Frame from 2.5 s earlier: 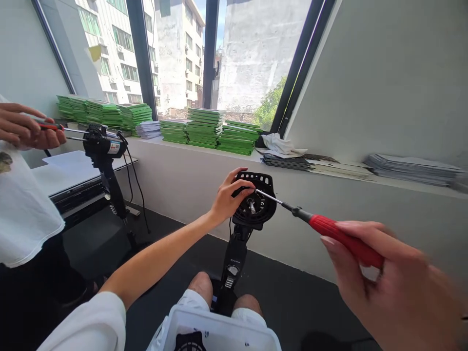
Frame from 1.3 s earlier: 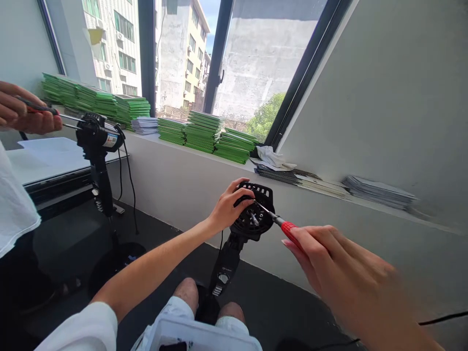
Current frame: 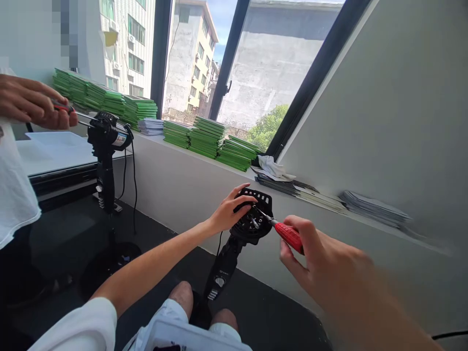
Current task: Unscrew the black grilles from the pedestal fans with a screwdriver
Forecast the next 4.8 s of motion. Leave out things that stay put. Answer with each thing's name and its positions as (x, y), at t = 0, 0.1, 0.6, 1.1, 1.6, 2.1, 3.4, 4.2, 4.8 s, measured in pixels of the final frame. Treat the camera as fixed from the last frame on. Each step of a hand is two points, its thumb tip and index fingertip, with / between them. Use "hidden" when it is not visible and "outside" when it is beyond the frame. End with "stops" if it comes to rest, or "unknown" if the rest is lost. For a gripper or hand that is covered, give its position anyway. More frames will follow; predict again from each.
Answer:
red-handled screwdriver: (283, 230) (282, 227) (287, 217) (282, 207) (291, 211) (289, 210) (286, 213) (282, 217) (285, 212)
right hand: (286, 236)/(292, 232) (280, 232)/(298, 237) (287, 218)/(297, 210) (278, 206)/(289, 205) (278, 205)/(299, 212) (283, 206)/(301, 211) (285, 213)/(288, 206) (280, 217)/(286, 212) (283, 212)/(286, 204)

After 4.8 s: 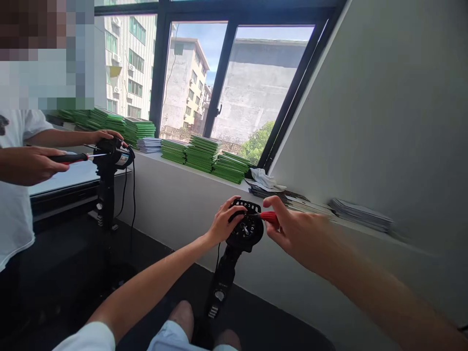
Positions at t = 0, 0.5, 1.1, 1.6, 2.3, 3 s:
right hand: (265, 217)/(268, 210) (260, 207)/(277, 213) (262, 213)/(274, 215) (262, 219)/(270, 215) (266, 213)/(284, 220) (259, 221)/(270, 221)

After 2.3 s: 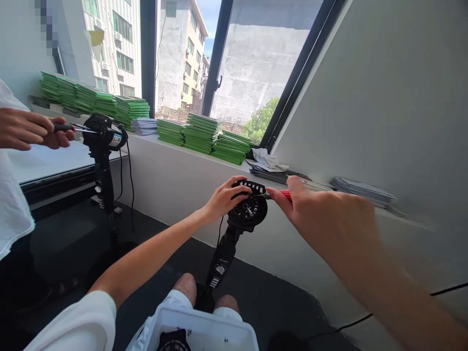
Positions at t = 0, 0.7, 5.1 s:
red-handled screwdriver: (282, 195) (268, 200) (267, 248)
left hand: (245, 194)/(251, 194) (242, 193)/(248, 191) (236, 200)/(232, 194)
right hand: (273, 193)/(292, 200) (265, 202)/(277, 201) (267, 253)/(266, 254)

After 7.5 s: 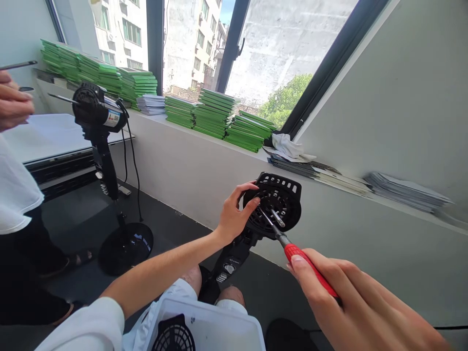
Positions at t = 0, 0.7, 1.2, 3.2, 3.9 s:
red-handled screwdriver: (294, 253) (295, 253) (295, 244) (267, 189) hidden
right hand: (325, 276)/(291, 259) (328, 273)/(291, 256) (295, 249)/(317, 257) (265, 193)/(278, 190) (254, 196)/(273, 197)

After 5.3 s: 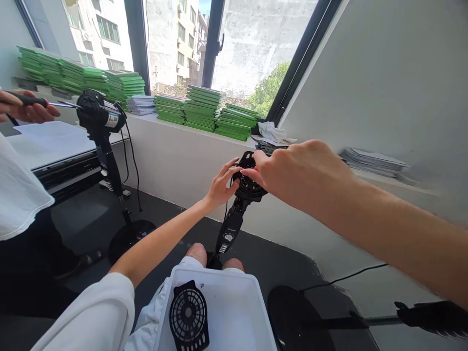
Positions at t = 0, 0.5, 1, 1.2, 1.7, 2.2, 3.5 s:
red-handled screwdriver: hidden (257, 166) (255, 172) (259, 170) (257, 173) (255, 174) (251, 173)
left hand: (238, 178)/(245, 172) (242, 178)/(246, 174) (244, 175)/(245, 171) (247, 180)/(244, 161) (247, 180)/(241, 161) (239, 168)/(243, 157) (242, 169)/(246, 157)

